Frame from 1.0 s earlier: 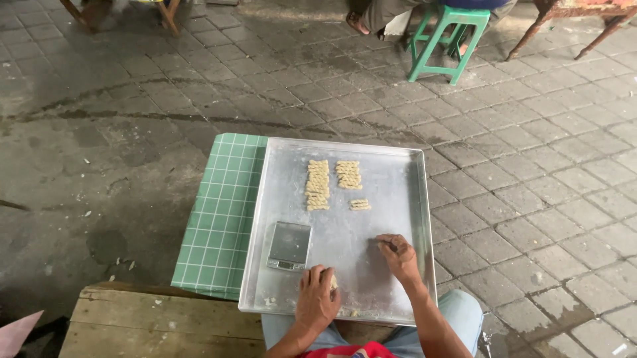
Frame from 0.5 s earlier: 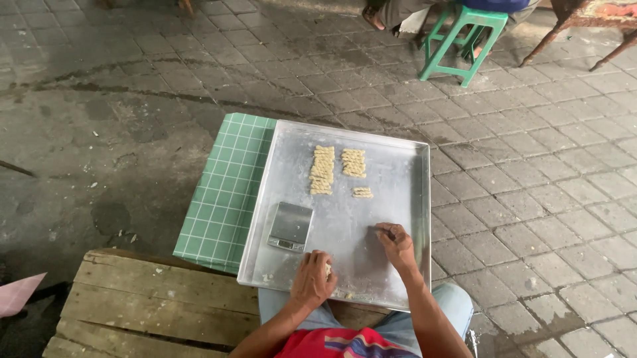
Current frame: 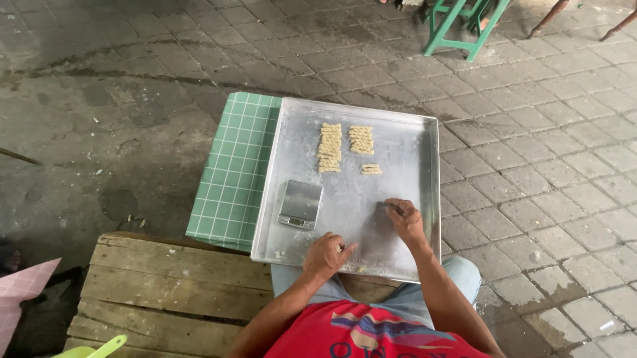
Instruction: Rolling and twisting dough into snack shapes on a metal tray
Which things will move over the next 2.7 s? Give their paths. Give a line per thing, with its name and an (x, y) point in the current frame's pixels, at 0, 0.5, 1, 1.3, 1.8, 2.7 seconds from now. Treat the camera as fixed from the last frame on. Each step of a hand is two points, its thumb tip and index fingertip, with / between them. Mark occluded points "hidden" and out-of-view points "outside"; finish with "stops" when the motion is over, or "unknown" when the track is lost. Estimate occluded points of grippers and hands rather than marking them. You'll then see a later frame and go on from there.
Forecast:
large lump of pale dough: (339, 248) (338, 238) (345, 246) (344, 244) (346, 250) (337, 225)
left hand: (355, 247)/(340, 251) (347, 248)/(341, 230) (356, 260)/(352, 237) (355, 257)/(349, 237) (352, 258)/(352, 245) (366, 243)/(360, 227)
right hand: (388, 210)/(386, 204) (357, 249)/(357, 232) (353, 253)/(354, 240) (350, 250)/(353, 242) (355, 258)/(357, 249) (368, 236)/(376, 229)

